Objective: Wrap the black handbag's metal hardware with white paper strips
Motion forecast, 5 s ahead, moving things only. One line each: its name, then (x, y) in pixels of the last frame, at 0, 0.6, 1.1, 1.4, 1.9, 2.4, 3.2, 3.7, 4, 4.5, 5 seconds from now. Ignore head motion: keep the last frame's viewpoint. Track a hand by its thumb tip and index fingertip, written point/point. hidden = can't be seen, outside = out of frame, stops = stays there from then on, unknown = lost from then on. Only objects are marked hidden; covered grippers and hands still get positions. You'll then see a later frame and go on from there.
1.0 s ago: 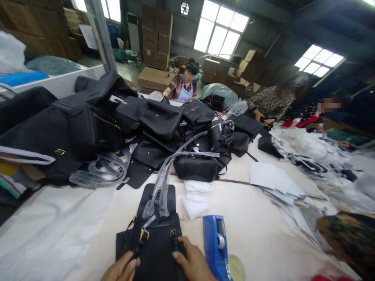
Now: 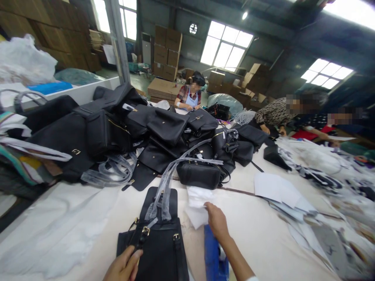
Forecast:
black handbag with gold hardware: hidden (152, 254) (145, 255) (145, 250) (149, 249) (143, 264) (137, 270) stops
white paper strip: (198, 215) (191, 202) (131, 257) (127, 255) (129, 252) (131, 256) (118, 264) (120, 263) (125, 261) (128, 260) (131, 255)
right hand: (212, 211)/(206, 207) (201, 207)/(199, 205) (139, 239)/(134, 235) (136, 239)/(130, 233) (134, 248)/(134, 238) (138, 240)/(139, 232) (137, 235)/(137, 239) (140, 235)/(140, 237) (140, 237)/(141, 240) (141, 235)/(142, 241) (149, 238)/(142, 236)

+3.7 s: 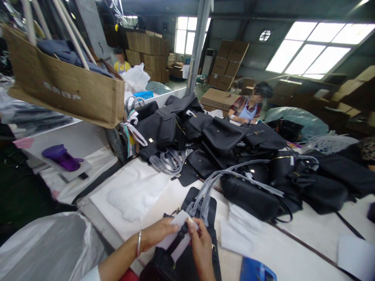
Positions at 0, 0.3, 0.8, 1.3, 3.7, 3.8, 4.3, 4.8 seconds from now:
black handbag with gold hardware: (186, 251) (186, 252) (186, 254) (187, 253) (205, 256) (197, 256) (198, 245) (202, 251)
white paper strip: (176, 236) (179, 237) (181, 238) (184, 235) (200, 239) (196, 240) (188, 242) (196, 250)
left hand: (182, 227)/(190, 227) (185, 236)/(193, 229) (186, 236)/(193, 230) (186, 228)/(194, 230) (200, 244)/(201, 238) (196, 244)/(200, 237) (194, 234)/(194, 235) (205, 248)/(200, 245)
right hand: (191, 223)/(188, 225) (192, 225)/(189, 228) (192, 223)/(190, 229) (199, 230)/(190, 225) (207, 229)/(199, 229) (204, 233)/(199, 229) (197, 235)/(195, 222) (202, 244)/(197, 244)

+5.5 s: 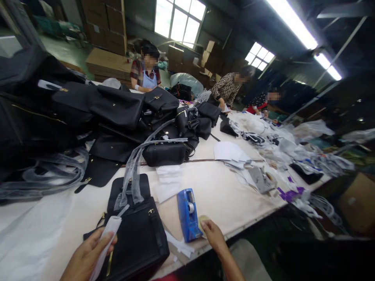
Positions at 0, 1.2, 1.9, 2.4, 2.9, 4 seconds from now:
black handbag with gold hardware: (132, 233) (128, 240) (119, 244) (111, 249) (112, 238) (113, 247)
white paper strip: (107, 240) (102, 245) (94, 252) (92, 251) (85, 255) (95, 246)
left hand: (116, 230)/(115, 229) (111, 231)/(113, 237) (103, 231)/(109, 236) (105, 231)/(113, 234) (93, 233)/(105, 235) (89, 245)/(104, 243)

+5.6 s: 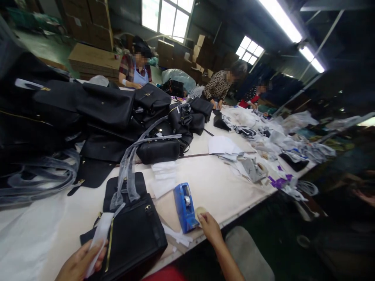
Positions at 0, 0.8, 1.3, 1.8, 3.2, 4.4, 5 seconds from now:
black handbag with gold hardware: hidden (131, 234) (127, 235) (119, 242) (112, 234) (119, 235) (125, 235)
white paper strip: hidden (99, 242) (95, 242) (98, 240) (92, 245) (94, 241) (96, 244)
white paper strip: hidden hidden hidden hidden hidden (161, 185) (164, 203)
right hand: (200, 214)/(199, 218) (197, 228)/(201, 235) (197, 233)/(198, 236) (138, 244)/(132, 245) (97, 235)/(96, 221) (162, 193)/(154, 189) (169, 189)/(169, 188)

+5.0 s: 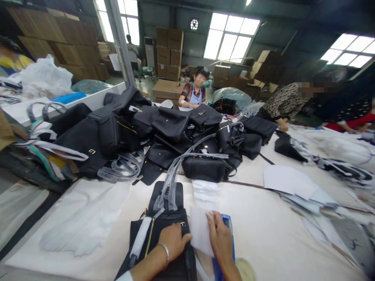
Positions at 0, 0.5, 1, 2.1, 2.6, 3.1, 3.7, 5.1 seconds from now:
black handbag with gold hardware: (161, 244) (165, 243) (162, 245) (161, 247) (155, 228) (157, 237) (159, 250) (156, 251)
white paper strip: (201, 230) (206, 225) (188, 230) (182, 240) hidden hidden (185, 244) (188, 245)
left hand: (189, 234)/(183, 234) (190, 233)/(187, 232) (187, 239)/(190, 229) (186, 238)/(184, 233) unknown
right hand: (209, 217)/(208, 215) (220, 222)/(217, 215) (197, 230)/(189, 225) (192, 242)/(186, 227) (156, 229)/(156, 227) unknown

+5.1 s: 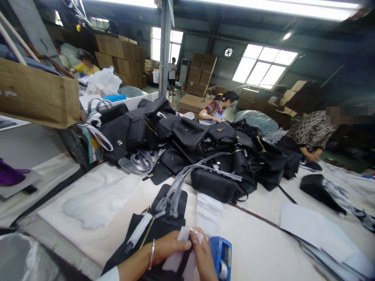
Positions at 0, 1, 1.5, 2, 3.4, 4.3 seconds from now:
black handbag with gold hardware: (152, 244) (152, 242) (150, 241) (149, 242) (155, 240) (164, 243)
white paper strip: (183, 250) (186, 250) (190, 252) (190, 251) (195, 253) (197, 258)
left hand: (193, 247)/(200, 239) (193, 236)/(198, 244) (197, 246)/(199, 255) (201, 248)/(202, 248) (197, 252)/(202, 249) (202, 252)/(201, 248)
right hand: (194, 232)/(188, 236) (198, 239)/(190, 234) (197, 242)/(198, 245) (196, 242)/(196, 244) (202, 244)/(202, 254) (203, 249)/(201, 246)

